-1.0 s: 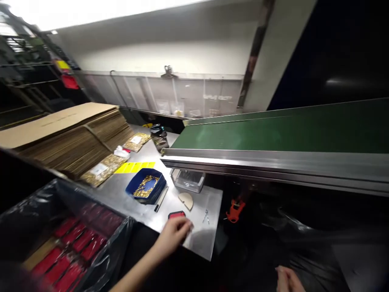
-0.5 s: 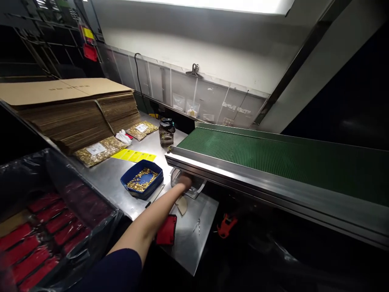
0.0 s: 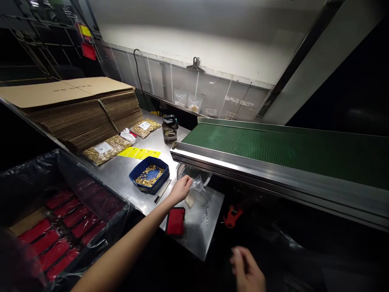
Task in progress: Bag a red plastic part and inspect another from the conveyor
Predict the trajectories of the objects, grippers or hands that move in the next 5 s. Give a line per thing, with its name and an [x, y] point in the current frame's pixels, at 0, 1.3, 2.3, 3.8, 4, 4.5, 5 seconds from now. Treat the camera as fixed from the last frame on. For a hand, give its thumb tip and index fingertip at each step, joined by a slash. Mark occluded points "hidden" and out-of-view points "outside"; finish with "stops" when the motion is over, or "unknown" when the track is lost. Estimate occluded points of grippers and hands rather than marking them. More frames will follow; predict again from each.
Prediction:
red and black plastic part: [176, 221] [176, 221] [176, 221] [199, 281] [197, 285] [207, 267] [207, 261]
small clear plastic bag: [199, 193] [221, 276] [211, 275] [193, 265] [191, 264] [202, 261] [203, 260]
left hand: [196, 180]/[194, 184] [204, 272]/[207, 258] [201, 267]/[199, 269] [184, 277]/[188, 273] [186, 281]/[191, 278] [189, 284]/[194, 283] outside

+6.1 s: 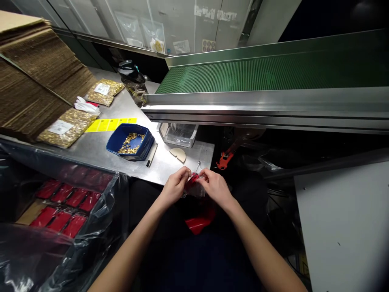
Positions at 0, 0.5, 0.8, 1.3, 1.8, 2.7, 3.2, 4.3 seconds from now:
red and black plastic part: [194, 181] [187, 182] [189, 183] [188, 188] [190, 188] [189, 186] [195, 189] [195, 225]
small clear plastic bag: [195, 187] [192, 186] [192, 187] [191, 188] [191, 188] [190, 187] [195, 188] [196, 223]
left hand: [190, 172]/[190, 179] [182, 170]/[182, 176] [190, 183]/[176, 174] [174, 183]/[177, 175] [179, 184]/[185, 183] [195, 194]/[197, 185] [195, 197]/[199, 183] [180, 213]/[195, 206]
right hand: [198, 179]/[200, 175] [192, 175]/[190, 172] [200, 175]/[199, 178] [210, 181]/[204, 180] [201, 177]/[197, 179] [200, 192]/[196, 188] [203, 182]/[201, 184] [200, 213]/[204, 223]

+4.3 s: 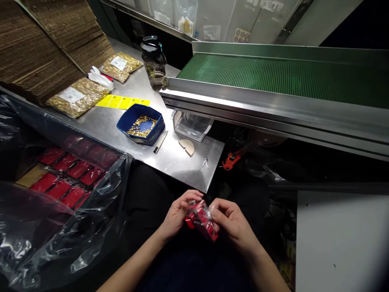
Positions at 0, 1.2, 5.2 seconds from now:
red and black plastic part: [202, 220] [192, 232] hidden
small clear plastic bag: [202, 218] [193, 230] hidden
left hand: [188, 205]/[201, 200] [194, 205]/[199, 216] unknown
right hand: [209, 210]/[210, 219] [198, 246]/[199, 255] unknown

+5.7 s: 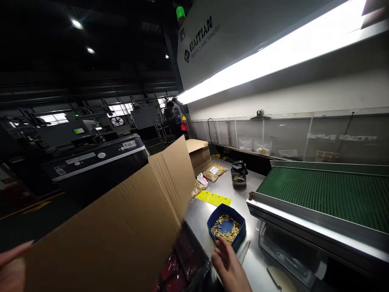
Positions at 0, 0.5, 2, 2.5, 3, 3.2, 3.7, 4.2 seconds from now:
creased brown cardboard sheet: [176, 194] [177, 281] [162, 264] [166, 266] [166, 258] [166, 261] [167, 259] [170, 261]
right hand: [215, 253]/[216, 242] [211, 265]/[207, 252] unknown

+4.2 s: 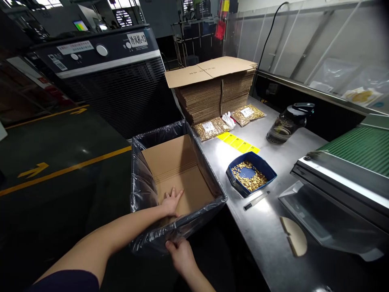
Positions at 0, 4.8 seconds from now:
creased brown cardboard sheet: [179, 176] [234, 193]
left hand: [178, 218]/[182, 190] [191, 79]/[181, 80]

